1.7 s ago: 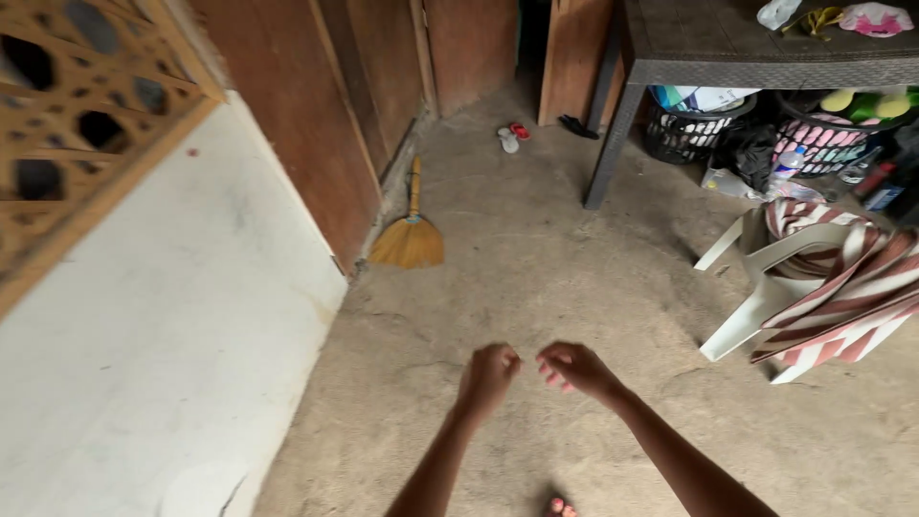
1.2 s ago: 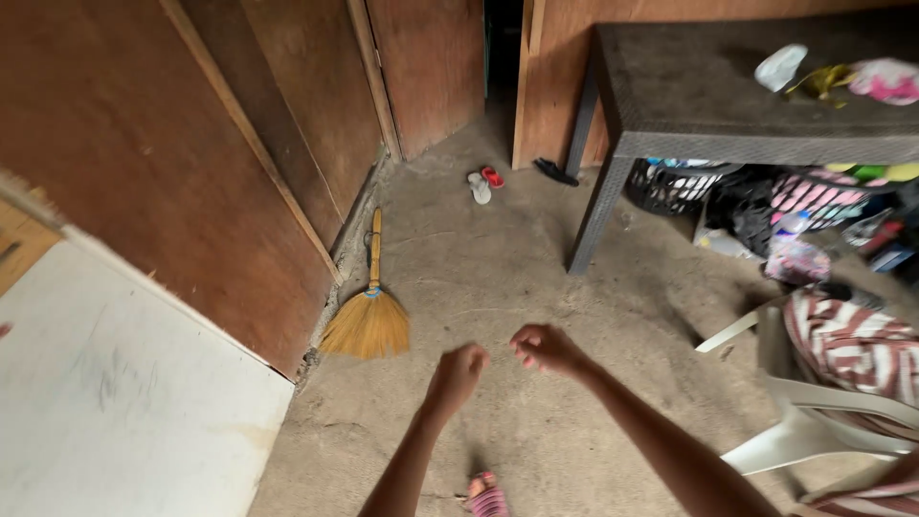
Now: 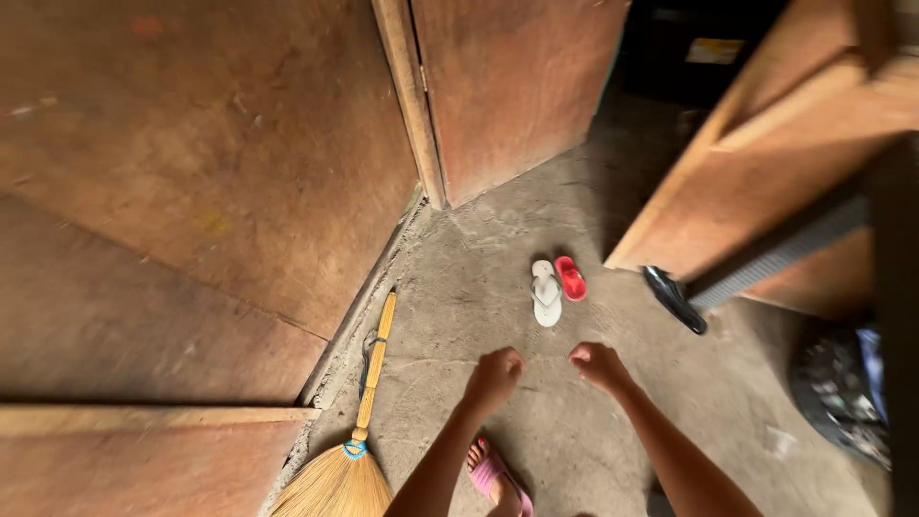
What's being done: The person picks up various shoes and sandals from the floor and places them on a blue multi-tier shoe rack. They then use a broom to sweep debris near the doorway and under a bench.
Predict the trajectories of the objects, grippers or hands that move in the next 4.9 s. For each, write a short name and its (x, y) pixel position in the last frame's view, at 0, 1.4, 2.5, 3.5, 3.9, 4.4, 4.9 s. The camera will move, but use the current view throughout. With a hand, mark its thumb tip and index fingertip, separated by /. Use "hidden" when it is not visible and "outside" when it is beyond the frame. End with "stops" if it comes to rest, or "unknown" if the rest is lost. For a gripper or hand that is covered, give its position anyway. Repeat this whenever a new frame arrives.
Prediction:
white flip-flop: (546, 293) (498, 304) outside hidden hidden hidden hidden
left hand: (524, 364)/(524, 365) (482, 303)/(477, 301) outside unknown
right hand: (576, 357)/(575, 358) (490, 290)/(487, 292) outside unknown

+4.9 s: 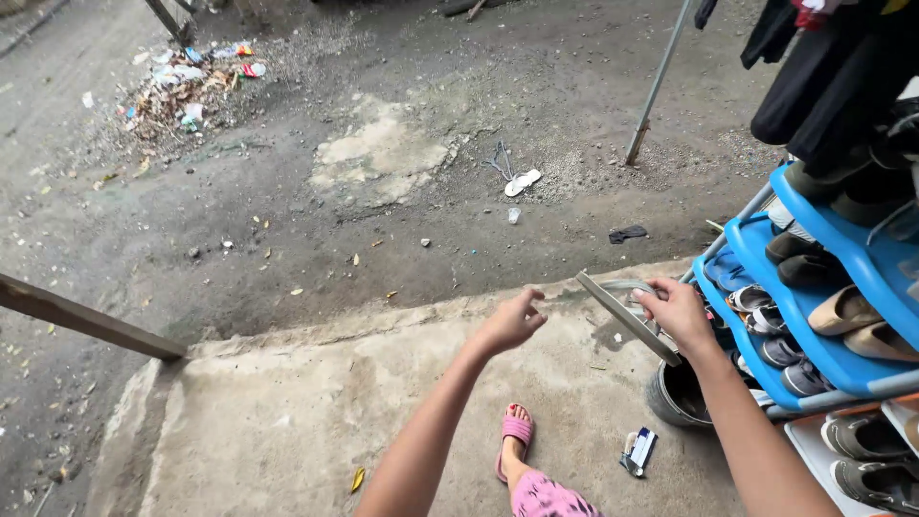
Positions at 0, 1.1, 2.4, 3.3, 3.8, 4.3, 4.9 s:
white flip-flop: (627, 316) (539, 150) (550, 182) (546, 174) (534, 184) (568, 200) (592, 298)
white flip-flop: (523, 182) (523, 182) (517, 180) (543, 131) (552, 166) (553, 197) (628, 282)
left hand: (545, 316)/(542, 297) (493, 149)/(496, 150) (509, 189)/(506, 188) (542, 119)/(546, 127) (545, 162)/(547, 165) (552, 194)/(555, 197) (605, 281)/(612, 288)
right hand: (637, 289)/(637, 283) (549, 147)/(556, 146) (559, 183)/(559, 184) (557, 180)/(560, 180) (545, 181)/(547, 186) (556, 200)/(561, 208) (600, 299)/(616, 311)

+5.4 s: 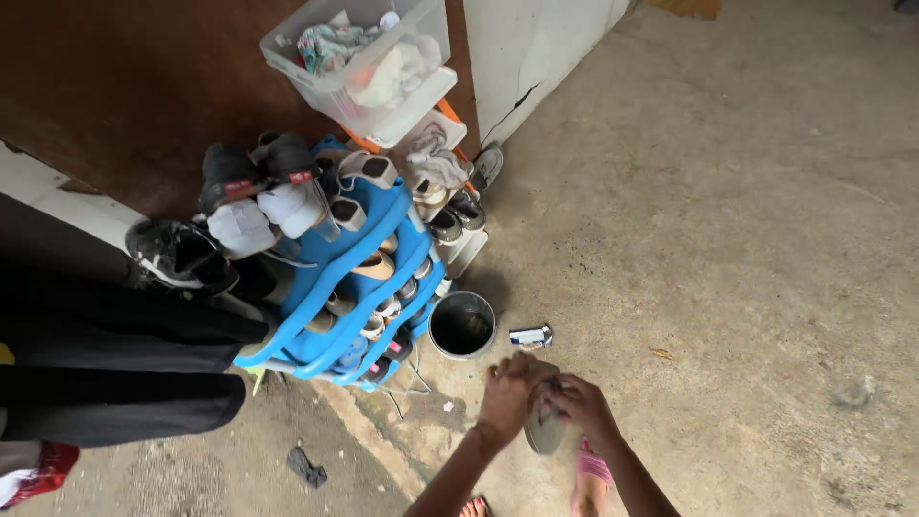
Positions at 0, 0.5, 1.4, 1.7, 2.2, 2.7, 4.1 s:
white flip-flop: (546, 409) (552, 249) hidden hidden hidden hidden (447, 177)
white flip-flop: (528, 385) (538, 275) hidden hidden hidden hidden hidden
left hand: (534, 388)/(542, 371) (500, 317)/(499, 304) (465, 298)/(466, 293) (465, 311)/(467, 308) (487, 301)/(487, 299) (506, 243)/(506, 243) (476, 181)/(469, 176)
right hand: (551, 392)/(549, 381) (551, 272)/(549, 266) (452, 241)/(450, 233) (437, 229)/(431, 226) (462, 251)/(454, 244) (526, 223)/(522, 227) (467, 165)/(460, 163)

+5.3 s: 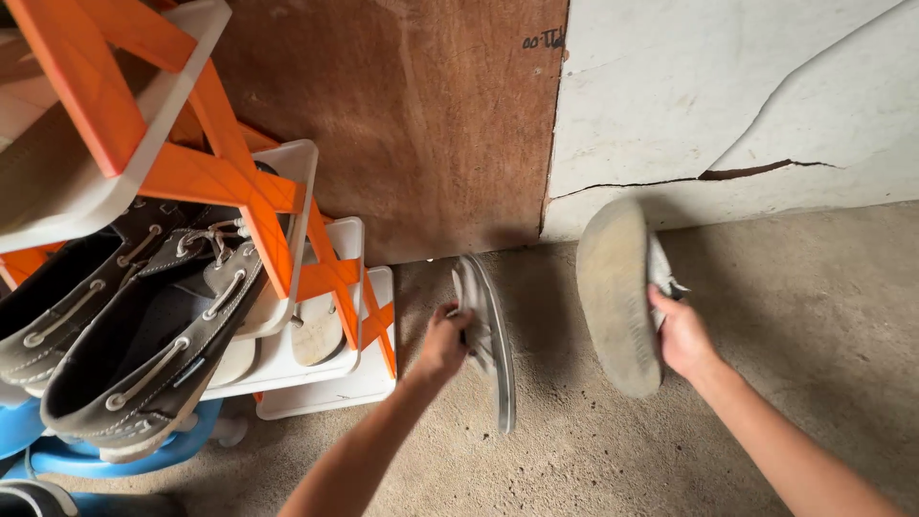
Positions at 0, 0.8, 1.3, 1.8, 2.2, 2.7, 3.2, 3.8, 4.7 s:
grey slip-on shoe: (626, 296) (509, 434) (476, 455) (397, 488) (367, 389) (382, 357) (360, 365) hidden hidden
grey slip-on shoe: (485, 342) (402, 477) (394, 494) outside (291, 422) (312, 377) (298, 386) hidden hidden
left hand: (469, 316)/(464, 304) (432, 431)/(423, 415) (487, 459)/(444, 437) (380, 487)/(364, 473) (338, 373)/(326, 361) (383, 317)/(369, 306) (534, 375)/(517, 308) outside unknown
right hand: (650, 286)/(635, 286) (488, 427)/(501, 429) (521, 426)/(518, 395) (459, 502)/(440, 467) (416, 464)/(413, 439) (452, 416)/(452, 404) (557, 333)/(555, 313) outside unknown

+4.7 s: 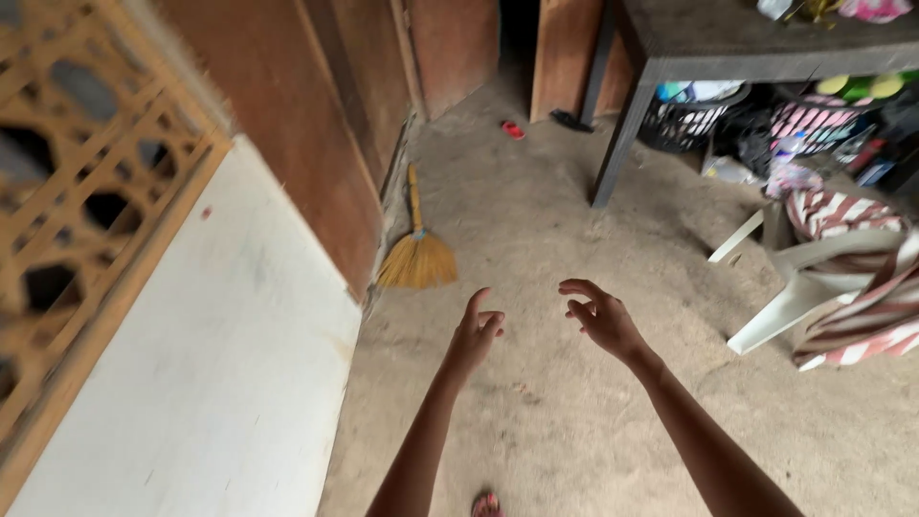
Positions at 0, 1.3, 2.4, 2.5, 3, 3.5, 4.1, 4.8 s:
small red sandal: (513, 129) (513, 129) (513, 129) (506, 151) (519, 173) (533, 156) (540, 161) (540, 161)
black sandal: (572, 122) (572, 122) (572, 122) (572, 122) (563, 132) (564, 127) (557, 104) outside
left hand: (501, 312)/(487, 290) (517, 102)/(517, 104) (516, 150)/(515, 148) (513, 157)/(512, 152) (523, 174)/(524, 174) (545, 151)/(540, 149) (542, 153)/(536, 156) (613, 37)/(614, 27)
right hand: (573, 301)/(564, 284) (568, 103)/(562, 105) (569, 155)/(568, 154) (568, 157)/(566, 157) (563, 160)/(567, 162) (565, 162)/(567, 163) (565, 141)/(559, 146) (656, 10)/(650, 10)

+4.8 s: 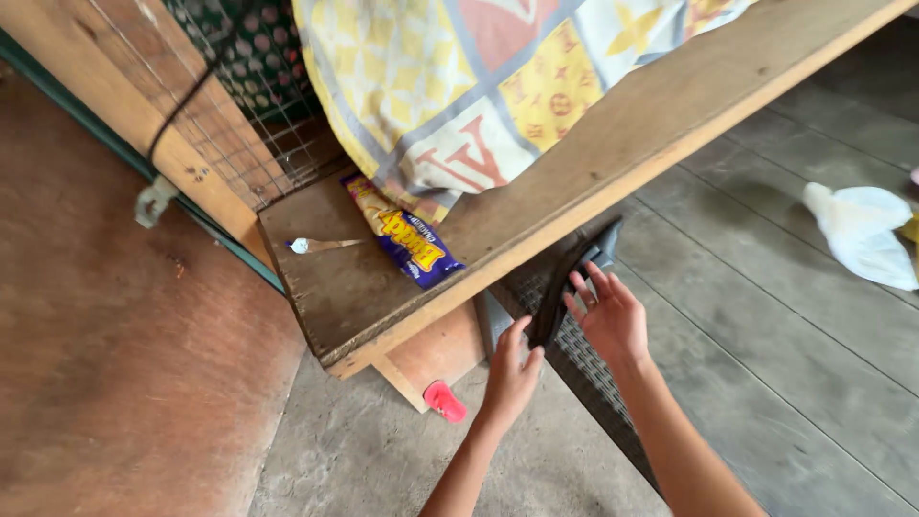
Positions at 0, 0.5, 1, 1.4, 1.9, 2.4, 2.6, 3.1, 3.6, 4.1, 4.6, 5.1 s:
black sandal: (572, 283) (589, 240) (488, 271) (488, 271) (488, 271) (488, 271) (488, 271) (488, 271) (488, 271) (488, 271) hidden hidden
white plastic bag with banana peel: (869, 234) (869, 234) (869, 234) (699, 219) (776, 134) (744, 114) (687, 125) (435, 282) (311, 312) (170, 476) outside outside
pink and white bib: hidden outside outside outside outside (764, 181) (722, 178) (404, 179) (349, 173) (361, 214) hidden hidden
left hand: (537, 350)/(526, 320) (586, 332)/(570, 304) (647, 358)/(643, 342) (617, 363)/(611, 352) (644, 285)/(629, 260) (609, 264)/(601, 248) (575, 266)/(564, 252) (421, 345)/(396, 336) (347, 374)/(318, 369) (236, 501)/(202, 514) outside outside
right hand: (610, 276)/(587, 263) (695, 321)/(682, 323) (703, 291)/(746, 279) (651, 289)/(650, 276) (651, 280)/(635, 279) (735, 269)/(707, 228) (678, 234)/(664, 220) (411, 215)/(391, 217) (340, 221)/(301, 215) (279, 379)/(254, 381) (201, 504)/(198, 507) outside

